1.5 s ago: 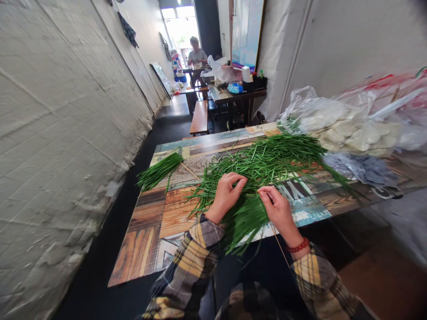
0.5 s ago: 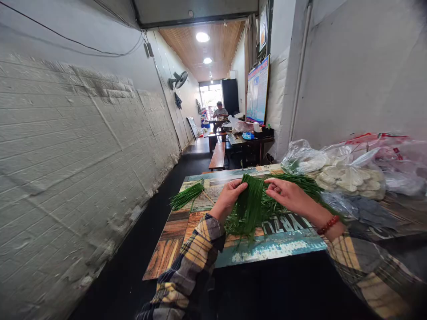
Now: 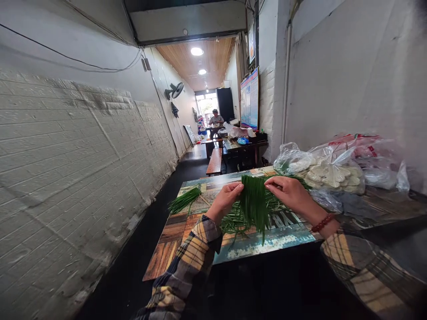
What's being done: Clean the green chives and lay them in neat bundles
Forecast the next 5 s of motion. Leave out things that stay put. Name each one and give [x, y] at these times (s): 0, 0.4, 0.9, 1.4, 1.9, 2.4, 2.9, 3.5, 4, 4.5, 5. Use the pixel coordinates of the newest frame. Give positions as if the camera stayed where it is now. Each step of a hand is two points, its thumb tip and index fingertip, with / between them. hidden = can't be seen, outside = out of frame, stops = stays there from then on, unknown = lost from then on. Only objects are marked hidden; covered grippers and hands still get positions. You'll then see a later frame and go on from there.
skewered bundle of green chives: [254, 198] [251, 199] [247, 214] [244, 217] [246, 211] [243, 211] [240, 217] [238, 227] [229, 225] [207, 220] [185, 201]
left hand: [244, 185]/[246, 194] [241, 189]/[244, 185] [255, 192]/[250, 196] [252, 194]/[251, 193] [239, 207]/[239, 197] [232, 208]/[234, 202] [230, 205]/[221, 215] [229, 215]/[224, 227] [222, 218]/[226, 217] [200, 212]/[209, 207] [184, 212]/[185, 208]
right hand: [268, 186]/[265, 188] [266, 189]/[262, 191] [256, 194]/[252, 194] [258, 199]/[257, 203] [260, 196]/[259, 200] [257, 199]/[256, 202] [253, 200]/[252, 203] [250, 212]/[250, 216] [243, 214]/[241, 215] [236, 202]/[235, 205] [216, 193]/[216, 197]

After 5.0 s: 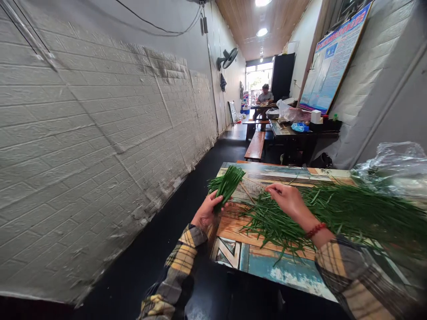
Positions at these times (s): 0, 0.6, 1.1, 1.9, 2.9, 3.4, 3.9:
large pile of loose green chives: [324, 211] [324, 211] [324, 211] [324, 211] [312, 207] [307, 205] [321, 205]
thin bamboo skewer: hidden [246, 190] [243, 206] hidden hidden hidden hidden
left hand: [225, 198]/[226, 193] [217, 184]/[212, 181] [231, 201]/[229, 199] [325, 223]/[320, 220] [315, 203]/[316, 206] [292, 191]/[293, 193] [282, 191]/[280, 187]
right hand: [269, 189]/[266, 192] [253, 195]/[247, 192] [277, 214]/[271, 210] [351, 231]/[343, 219] unknown

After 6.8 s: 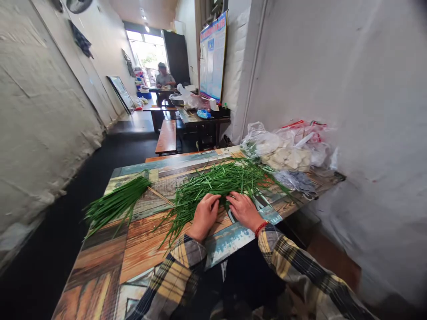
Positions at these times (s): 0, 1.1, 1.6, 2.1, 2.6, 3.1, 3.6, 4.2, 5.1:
thin bamboo skewer: hidden hidden hidden hidden [214, 177] [218, 188] [212, 187] [214, 187] hidden
left hand: [219, 201]/[224, 198] [213, 198]/[219, 197] [218, 204]/[222, 201] [215, 199]/[217, 199] [201, 188]/[201, 188] [221, 188]/[223, 191] [207, 185]/[209, 190] [211, 186]/[211, 191] [219, 192]/[216, 201]
right hand: [233, 206]/[227, 199] [231, 204]/[235, 203] [237, 202]/[237, 203] [224, 188]/[219, 186] [232, 168]/[226, 172] [220, 187]/[216, 189] [223, 183]/[222, 183] [226, 174]/[223, 171] [230, 171]/[230, 166]

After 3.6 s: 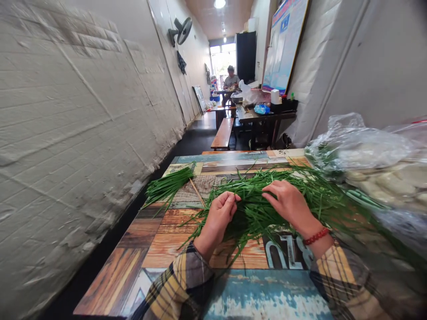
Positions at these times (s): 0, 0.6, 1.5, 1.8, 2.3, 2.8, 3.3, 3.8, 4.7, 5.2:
small handful of green chives: hidden [270, 178] [279, 183] [272, 187] [270, 181] [257, 189] [254, 193] [262, 185] [259, 193] [261, 190]
thin bamboo skewer: [244, 197] [248, 199] hidden hidden [239, 195] [237, 192] [242, 199] hidden hidden hidden
left hand: [237, 193]/[241, 200] [242, 196]/[243, 202] [252, 208]/[246, 219] [250, 208]/[245, 219] [230, 190]/[234, 197] [229, 190]/[233, 194] [240, 198]/[245, 200] [223, 188]/[226, 196] [251, 207]/[250, 214] [251, 208]/[248, 214]
right hand: [264, 194]/[263, 193] [268, 184]/[266, 178] [277, 180]/[279, 172] [274, 186]/[270, 173] [267, 186]/[260, 191] [250, 198]/[252, 202] [246, 202]/[249, 203] [257, 192]/[253, 196] [249, 200]/[252, 204] [252, 198]/[253, 203]

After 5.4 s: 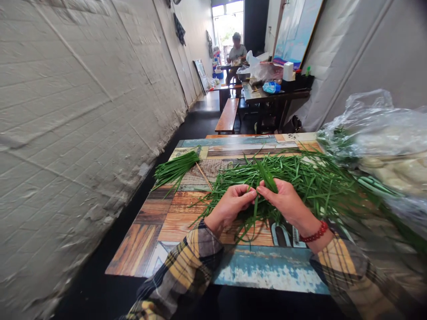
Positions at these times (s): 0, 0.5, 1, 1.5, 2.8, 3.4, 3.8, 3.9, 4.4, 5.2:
small handful of green chives: [268, 180] [271, 177] [272, 176] [275, 173] [267, 180] [269, 177] [263, 181] [262, 180] [271, 179] [268, 179]
left hand: [260, 192]/[254, 201] [262, 196]/[256, 203] [262, 198]/[259, 206] [267, 206]/[258, 207] [263, 204]/[249, 207] [268, 209]/[254, 210] [257, 188]/[254, 201] [256, 186]/[254, 200] [262, 195]/[256, 200] [264, 196]/[256, 199]
right hand: [258, 187]/[259, 189] [260, 185]/[261, 187] [261, 185]/[264, 187] [266, 179]/[267, 186] [256, 193]/[256, 186] [260, 187]/[259, 189] [256, 192]/[254, 194] [256, 190]/[254, 194] [260, 185]/[255, 183] [256, 188]/[258, 188]

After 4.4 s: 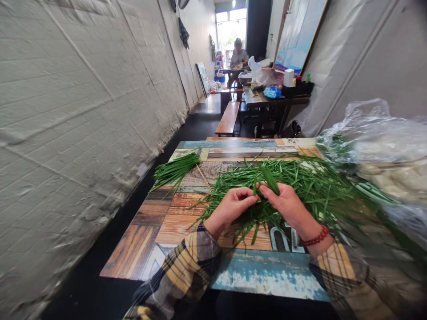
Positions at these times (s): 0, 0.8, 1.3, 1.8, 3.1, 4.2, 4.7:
small handful of green chives: [270, 182] [268, 183] [269, 181] [257, 188] [252, 192] [248, 189] hidden
left hand: [262, 198]/[256, 203] [263, 200]/[256, 202] [238, 181]/[239, 182] [250, 187]/[248, 192] [251, 188]/[244, 194] [243, 182]/[237, 189] [237, 178]/[236, 181]
right hand: [260, 188]/[255, 186] [256, 191]/[258, 191] [259, 192]/[252, 195] [253, 197]/[244, 203] [248, 202]/[249, 210] [252, 195]/[250, 203] [262, 183]/[258, 190]

